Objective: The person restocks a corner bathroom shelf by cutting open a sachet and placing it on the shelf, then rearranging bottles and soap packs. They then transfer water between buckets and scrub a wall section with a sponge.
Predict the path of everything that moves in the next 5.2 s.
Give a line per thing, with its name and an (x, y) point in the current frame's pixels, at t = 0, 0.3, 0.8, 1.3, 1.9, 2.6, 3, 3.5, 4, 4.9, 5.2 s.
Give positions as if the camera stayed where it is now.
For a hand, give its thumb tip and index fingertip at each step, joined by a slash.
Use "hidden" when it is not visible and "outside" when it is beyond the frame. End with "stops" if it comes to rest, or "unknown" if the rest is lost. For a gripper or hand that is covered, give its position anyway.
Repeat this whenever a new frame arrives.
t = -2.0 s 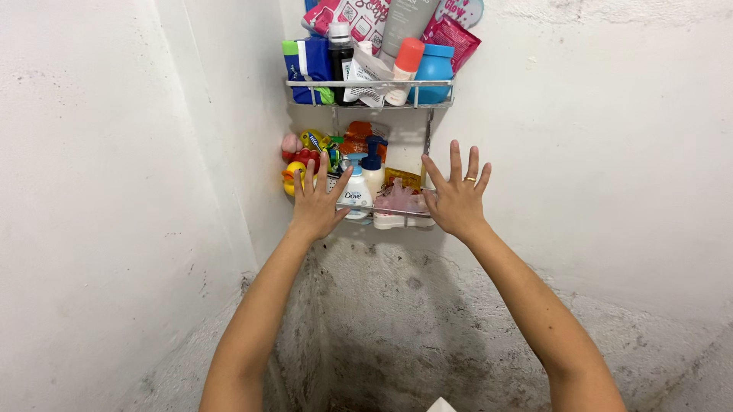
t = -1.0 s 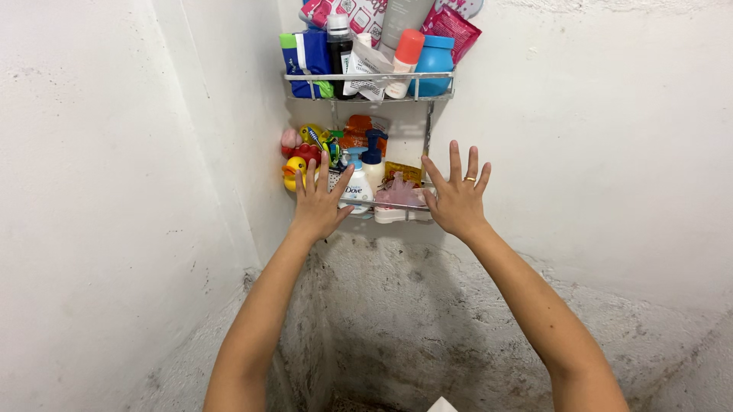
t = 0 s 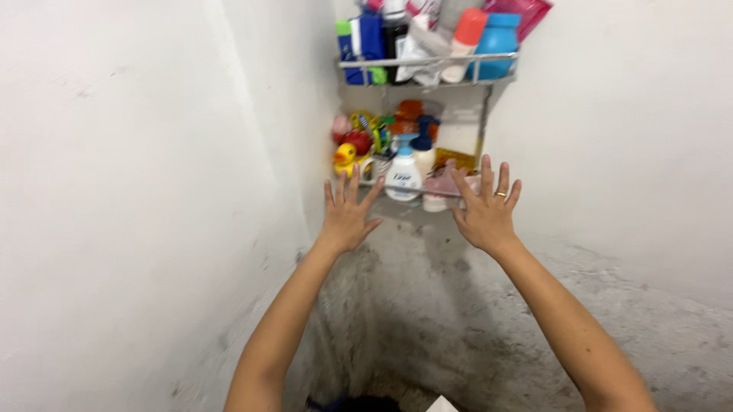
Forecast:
left hand: (381, 223)/(381, 180) (344, 266)/(338, 225) outside outside unknown
right hand: (451, 210)/(455, 173) (422, 229)/(421, 194) (329, 361)/(310, 325) outside outside outside outside outside outside outside outside

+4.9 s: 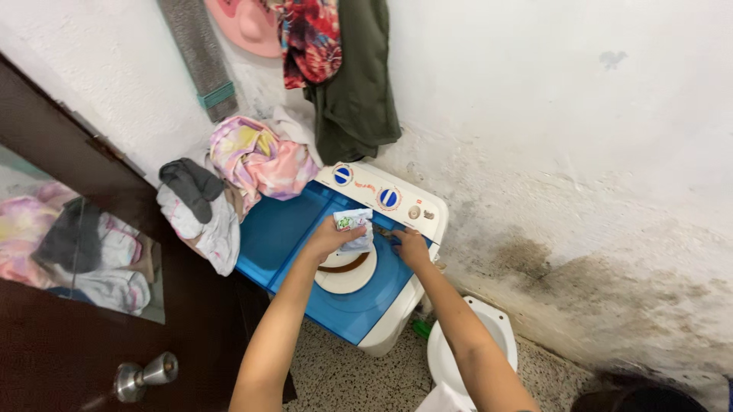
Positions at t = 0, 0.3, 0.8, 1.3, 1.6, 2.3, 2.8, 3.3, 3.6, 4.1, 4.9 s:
white Ariel detergent sachet: (354, 230) (390, 238) (513, 269) outside outside outside outside outside outside outside hidden
blue-handled scissors: (389, 236) (396, 235) (410, 234) (410, 234) hidden hidden hidden hidden hidden hidden hidden
left hand: (363, 230)/(363, 223) (396, 233)/(399, 228) (505, 256)/(515, 251) (685, 382)/(712, 375) outside outside outside outside outside outside outside
right hand: (396, 249)/(394, 233) (402, 229)/(402, 217) (524, 239)/(519, 240) (662, 363)/(631, 353) outside outside outside outside outside outside outside

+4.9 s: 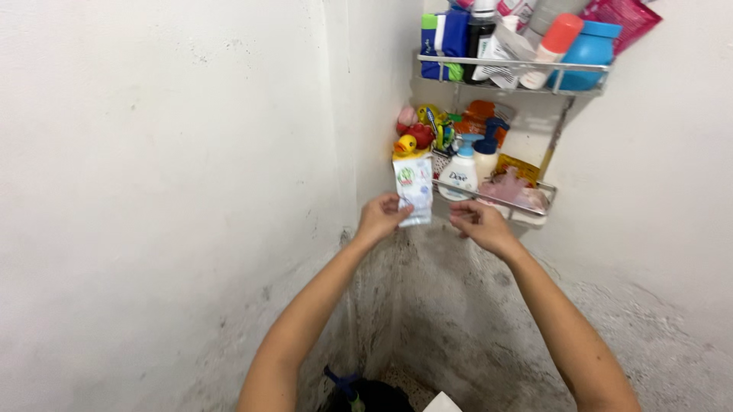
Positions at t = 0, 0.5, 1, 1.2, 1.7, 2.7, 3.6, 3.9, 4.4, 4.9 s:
white Ariel detergent sachet: (413, 190) (387, 157) (390, 156) (398, 160) (435, 155) (404, 44) outside outside outside outside
gray lotion tube: (550, 16) (550, 16) (550, 16) (550, 16) (550, 16) hidden outside outside outside outside
left hand: (411, 210)/(404, 204) (390, 171)/(383, 172) (393, 171)/(384, 167) (397, 176)/(390, 160) (427, 173)/(424, 161) (407, 60)/(400, 54) outside outside outside outside
right hand: (452, 221)/(453, 211) (440, 195)/(438, 191) (448, 198)/(445, 193) (443, 188)/(442, 180) (435, 173)/(447, 164) unknown

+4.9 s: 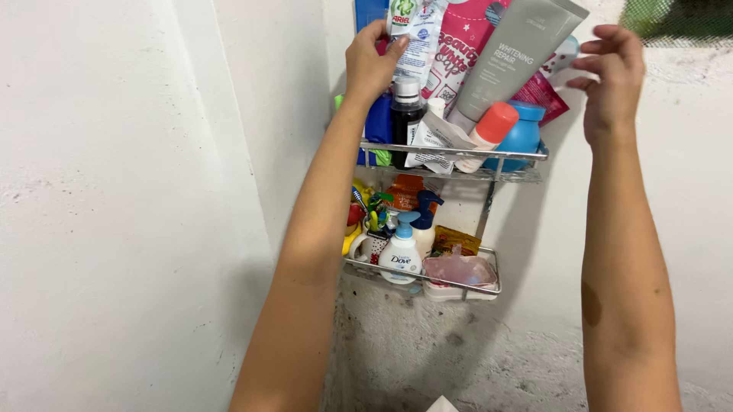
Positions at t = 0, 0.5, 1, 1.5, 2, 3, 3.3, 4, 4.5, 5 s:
white Ariel detergent sachet: (413, 37) (362, 49) (334, 161) (319, 233) (320, 177) (455, 53) (426, 50) (404, 77) (377, 226) (406, 241)
gray lotion tube: (514, 57) (514, 57) (514, 57) (514, 57) (514, 57) (499, 23) (461, 44) (486, 54) (473, 232) (437, 234)
pink Beauty Soap bag: (460, 51) (460, 51) (415, 55) (394, 42) (396, 36) (400, 25) (383, 27) (438, 78) stops
left hand: (406, 40)/(396, 30) (351, 43)/(349, 43) (330, 164)/(327, 160) (308, 235)/(292, 210) (340, 162)/(308, 154) (481, 50)/(452, 36) (451, 49)/(423, 33) (443, 51)/(395, 25) (390, 237)/(365, 213) (410, 254)/(390, 234)
right hand: (596, 62)/(597, 36) (586, 73)/(599, 46) (542, 91)/(558, 73) (535, 57)/(559, 33) unknown

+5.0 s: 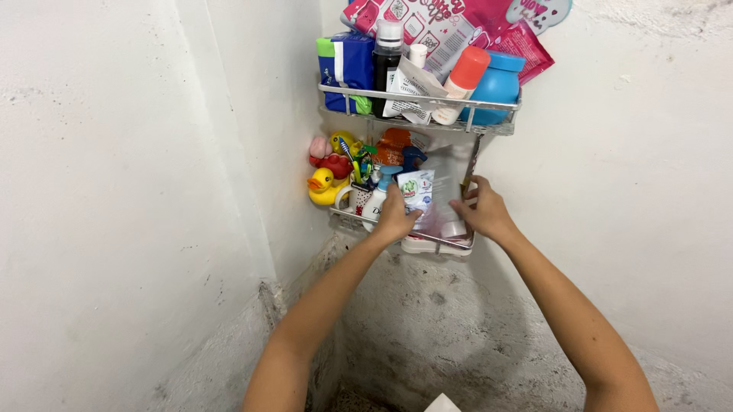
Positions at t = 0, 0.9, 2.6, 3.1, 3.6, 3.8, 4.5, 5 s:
pink Beauty Soap bag: (441, 21) outside hidden (296, 55) (375, 363) (419, 390) outside outside
blue and pink spouted refill pouch: hidden hidden (581, 17) (632, 25) (599, 303) outside outside outside
left hand: (419, 213)/(402, 192) (410, 28)/outside unknown
right hand: (453, 202)/(472, 179) (484, 72)/(516, 16) (481, 74)/(530, 21) (678, 14)/outside unknown

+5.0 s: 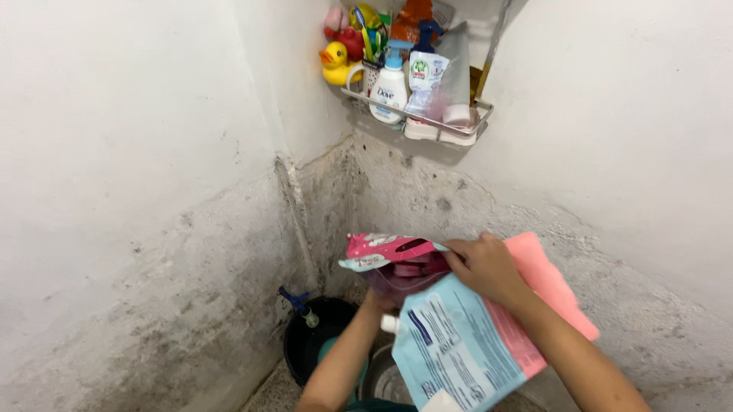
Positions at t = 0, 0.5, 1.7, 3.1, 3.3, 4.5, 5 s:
pink Beauty Soap bag: (399, 263) (395, 262) (382, 245) (410, 259) (379, 248) (371, 230) (387, 221)
blue and pink spouted refill pouch: (490, 326) (530, 332) (471, 312) (495, 273) (454, 247) (426, 198) (436, 173)
small pink soap bar: hidden hidden (415, 237) (476, 202) (565, 168) hidden hidden
left hand: (409, 268)/(408, 247) (396, 251)/(410, 236) (368, 265)/(375, 250) (392, 263)/(412, 260) (362, 253)/(388, 248) (348, 242)/(371, 231) (374, 248)/(345, 240)
right hand: (447, 251)/(442, 248) (462, 300)/(448, 291) (429, 248)/(433, 233) (485, 193)/(498, 200) (581, 158)/(585, 167) (439, 222)/(435, 216) (426, 229)/(429, 222)

